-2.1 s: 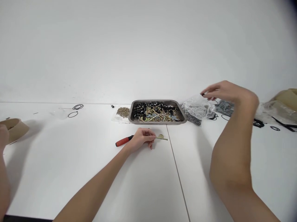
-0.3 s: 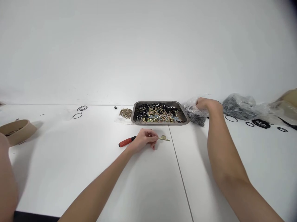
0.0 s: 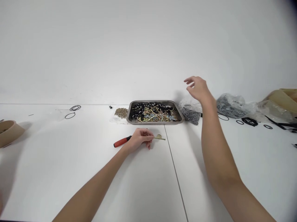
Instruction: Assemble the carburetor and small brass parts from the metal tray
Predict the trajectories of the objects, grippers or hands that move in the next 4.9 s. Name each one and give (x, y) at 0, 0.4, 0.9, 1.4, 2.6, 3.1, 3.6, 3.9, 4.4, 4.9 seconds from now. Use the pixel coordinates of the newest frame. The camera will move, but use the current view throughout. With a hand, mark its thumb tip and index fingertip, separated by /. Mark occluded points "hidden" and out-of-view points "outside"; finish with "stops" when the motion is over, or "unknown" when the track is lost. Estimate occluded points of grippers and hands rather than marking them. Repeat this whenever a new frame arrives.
right hand: (188, 89)/(183, 84) (163, 111)/(162, 109) (168, 103)/(164, 101) (170, 105)/(166, 104) (200, 104)/(196, 102) (191, 107)/(189, 106) (193, 93)/(191, 91) (153, 106)/(150, 105) (153, 107)/(154, 108) (156, 108)/(153, 108)

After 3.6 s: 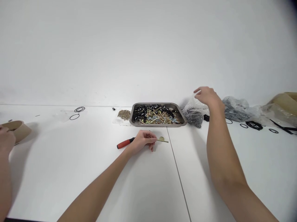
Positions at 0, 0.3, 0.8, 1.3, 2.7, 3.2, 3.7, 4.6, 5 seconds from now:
right hand: (196, 96)/(193, 94) (155, 108)/(153, 108) (155, 110)/(156, 110) (158, 111)/(155, 111) (159, 110)/(153, 107) (164, 104)/(159, 103) (158, 110)/(155, 111) (157, 111)/(153, 108) (157, 110)/(153, 109)

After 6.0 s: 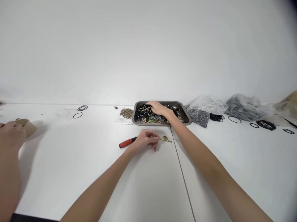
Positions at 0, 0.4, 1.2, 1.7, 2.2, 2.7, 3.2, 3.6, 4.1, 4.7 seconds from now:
right hand: (155, 108)/(147, 106) (157, 110)/(152, 112) (148, 111)/(150, 114) (155, 107)/(157, 109) (154, 108)/(150, 110) (158, 106)/(151, 105) (147, 111)/(143, 109) (150, 108)/(148, 110) (144, 113)/(142, 113) (142, 114)/(140, 113)

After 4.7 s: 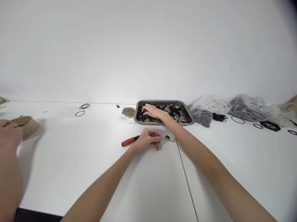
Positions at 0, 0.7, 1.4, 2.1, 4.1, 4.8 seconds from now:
left hand: (165, 138)/(166, 139) (164, 139)/(167, 138) (165, 138)/(163, 140) (20, 113)/(39, 120) (163, 138)/(163, 139) (156, 128)/(151, 146)
right hand: (144, 113)/(142, 112) (146, 109)/(144, 107) (144, 106)/(142, 105) (144, 108)/(143, 107) (206, 103)/(204, 104) (143, 112)/(142, 112)

